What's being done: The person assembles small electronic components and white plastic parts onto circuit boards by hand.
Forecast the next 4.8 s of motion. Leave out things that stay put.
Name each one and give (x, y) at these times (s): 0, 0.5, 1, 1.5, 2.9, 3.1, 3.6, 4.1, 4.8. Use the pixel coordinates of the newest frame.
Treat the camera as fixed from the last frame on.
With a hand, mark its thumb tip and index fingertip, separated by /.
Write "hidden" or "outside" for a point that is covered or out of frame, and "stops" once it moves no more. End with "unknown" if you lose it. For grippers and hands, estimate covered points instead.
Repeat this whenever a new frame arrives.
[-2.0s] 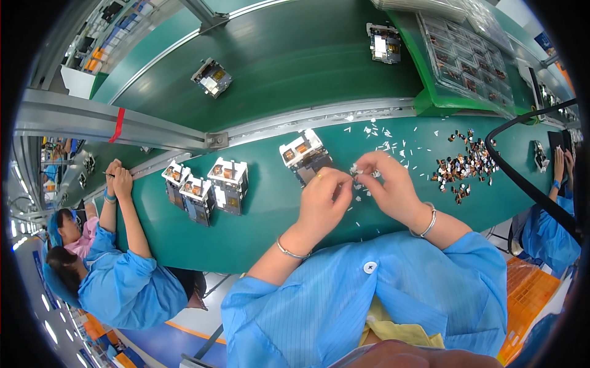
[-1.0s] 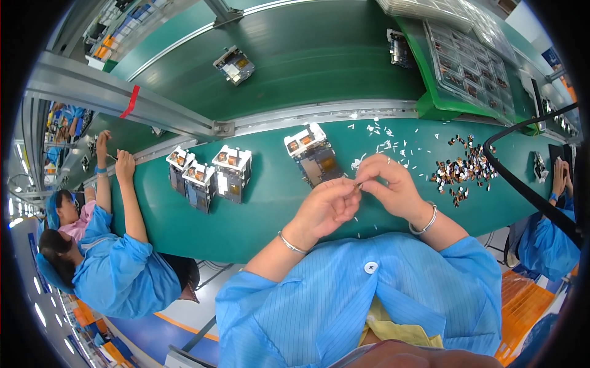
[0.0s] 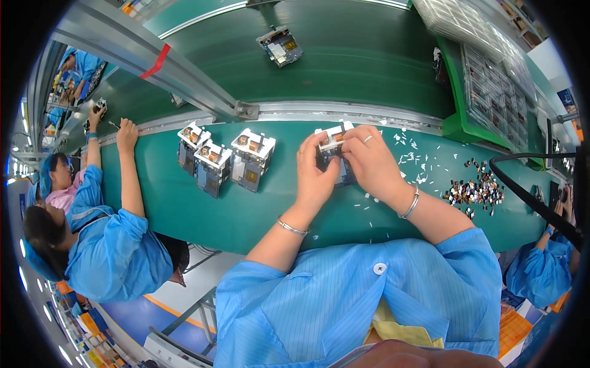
right hand: (347, 154)/(348, 150) (347, 157)/(345, 144) (346, 158)/(341, 141) (346, 155)/(341, 141) (351, 150)/(351, 144) (350, 153)/(350, 147) (347, 152)/(348, 146) (350, 154)/(348, 136) (355, 155)/(351, 145)

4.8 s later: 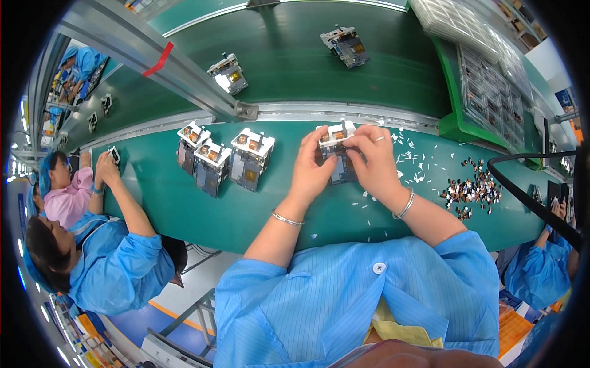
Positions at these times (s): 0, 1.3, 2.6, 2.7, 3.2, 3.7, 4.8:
circuit board module with white plastic frame: (337, 149) (335, 149) (335, 150) (335, 150) (333, 149) (335, 151) (319, 159)
circuit board module with white plastic frame: (346, 46) (346, 46) (346, 46) (346, 46) (346, 46) (346, 46) (403, 53)
left hand: (333, 158)/(325, 127) (335, 155)/(326, 126) (335, 155)/(328, 131) (336, 154)/(328, 130) (337, 156)/(329, 132) (335, 159)/(330, 134) (315, 168)/(307, 142)
right hand: (353, 154)/(349, 144) (348, 152)/(346, 147) (349, 154)/(346, 147) (348, 153)/(346, 146) (349, 154)/(348, 148) (348, 153)/(349, 149) (395, 75)/(411, 57)

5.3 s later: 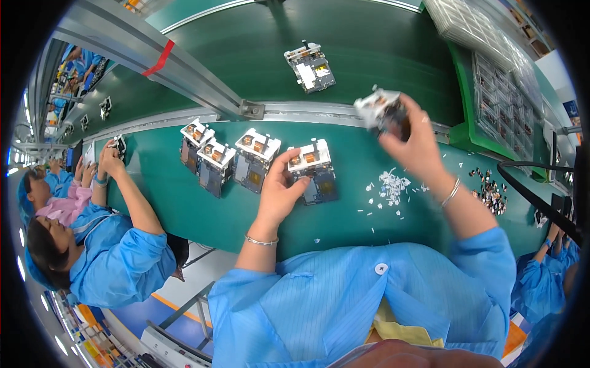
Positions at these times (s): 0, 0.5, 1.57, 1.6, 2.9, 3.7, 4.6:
circuit board module with white plastic frame: (383, 112) (371, 158) (363, 162) (363, 160) (374, 162) stops
left hand: (309, 180)/(300, 152) (313, 180)/(306, 149) (351, 190)/(344, 160) (358, 187)/(350, 158) (369, 169)/(369, 139) (371, 168)/(373, 149) (371, 167)/(374, 149)
right hand: (384, 139)/(402, 98) (327, 183)/(324, 169) (387, 172)/(389, 168) (384, 176)/(386, 172) (385, 171)/(388, 165) (386, 169)/(388, 158) (385, 169)/(389, 159)

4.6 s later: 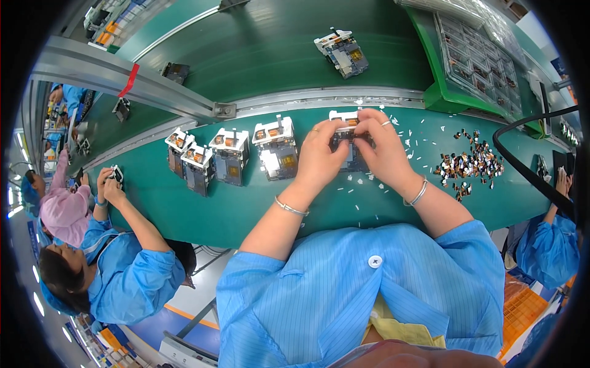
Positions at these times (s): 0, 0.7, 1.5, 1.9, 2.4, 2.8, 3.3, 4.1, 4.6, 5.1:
circuit board module with white plastic frame: (348, 139) (344, 128) (365, 38) stops
circuit board module with white plastic frame: (342, 53) (342, 53) (355, 43) (365, 61) (340, 136) (345, 130) (339, 130) (339, 130) (339, 129) (333, 129)
left hand: (344, 144)/(343, 126) (347, 154)/(313, 121) (356, 163)/(354, 141) (333, 151)/(319, 129) (330, 141)/(314, 113) (335, 136)/(327, 111) (369, 174)/(371, 175) (365, 170)/(368, 172) (332, 143)/(323, 121) (335, 138)/(324, 110)
right hand: (357, 143)/(359, 132) (355, 130)/(357, 117) (360, 49)/(379, 22) (365, 85)/(377, 52) (394, 144)/(393, 132) (458, 138)/(460, 132) (383, 174)/(384, 167) (396, 166)/(391, 158) (358, 139)/(361, 135) (345, 129)/(346, 123)

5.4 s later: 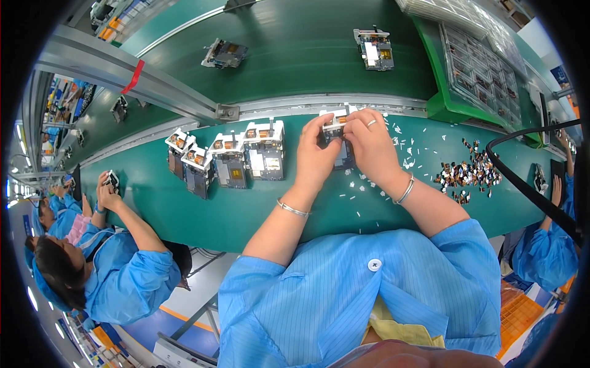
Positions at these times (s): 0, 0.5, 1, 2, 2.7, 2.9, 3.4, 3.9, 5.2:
circuit board module with white plastic frame: (337, 136) (342, 138) (342, 135) (398, 47) stops
circuit board module with white plastic frame: (226, 54) (226, 54) (226, 54) (248, 48) (355, 143) (348, 140) stops
tiny copper flex component: hidden hidden hidden hidden hidden (395, 168) (387, 168) (389, 179) hidden
left hand: (337, 141)/(330, 117) (339, 139)/(337, 123) (339, 141)/(333, 120) (238, 48)/(229, 46) (350, 148)/(348, 131) (390, 172)/(395, 178) (385, 173)/(383, 174) (385, 181)/(383, 179) (342, 156)/(334, 123)
right hand: (350, 134)/(350, 130) (351, 136)/(349, 126) (347, 136)/(345, 122) (449, 157)/(449, 149) (441, 152)/(444, 149) (400, 176)/(401, 169) (418, 166)/(417, 157) (392, 183)/(396, 176) (359, 146)/(358, 141)

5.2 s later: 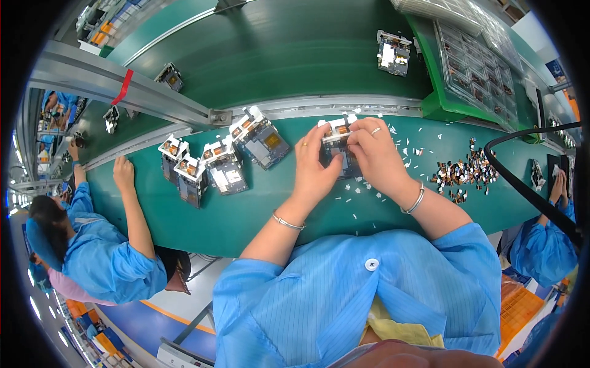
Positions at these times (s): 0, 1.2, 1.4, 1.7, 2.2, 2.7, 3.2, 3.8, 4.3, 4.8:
circuit board module with white plastic frame: (260, 138) (260, 138) (262, 133) (269, 133) (318, 121) (320, 131) (320, 131) (320, 131) (316, 130) (315, 129)
circuit board module with white plastic frame: (339, 144) (340, 141) (351, 83) (374, 49) stops
tiny copper flex component: hidden hidden hidden hidden hidden (376, 167) (368, 167) (354, 155) hidden hidden
left hand: (337, 159)/(328, 126) (334, 156)/(320, 126) (285, 137)/(261, 110) (283, 134)/(272, 110) (351, 144)/(352, 120) (372, 171)/(374, 174) (362, 166)/(367, 171) (346, 171)/(349, 166) (316, 143)/(301, 112) (317, 135)/(304, 115)
right hand: (354, 148)/(353, 144) (352, 142)/(348, 129) (362, 84)/(356, 70) (378, 83)/(368, 74) (419, 156)/(423, 147) (382, 173)/(383, 167) (383, 156)/(389, 155) (362, 162)/(362, 158) (328, 131)/(326, 127) (329, 133)/(324, 124)

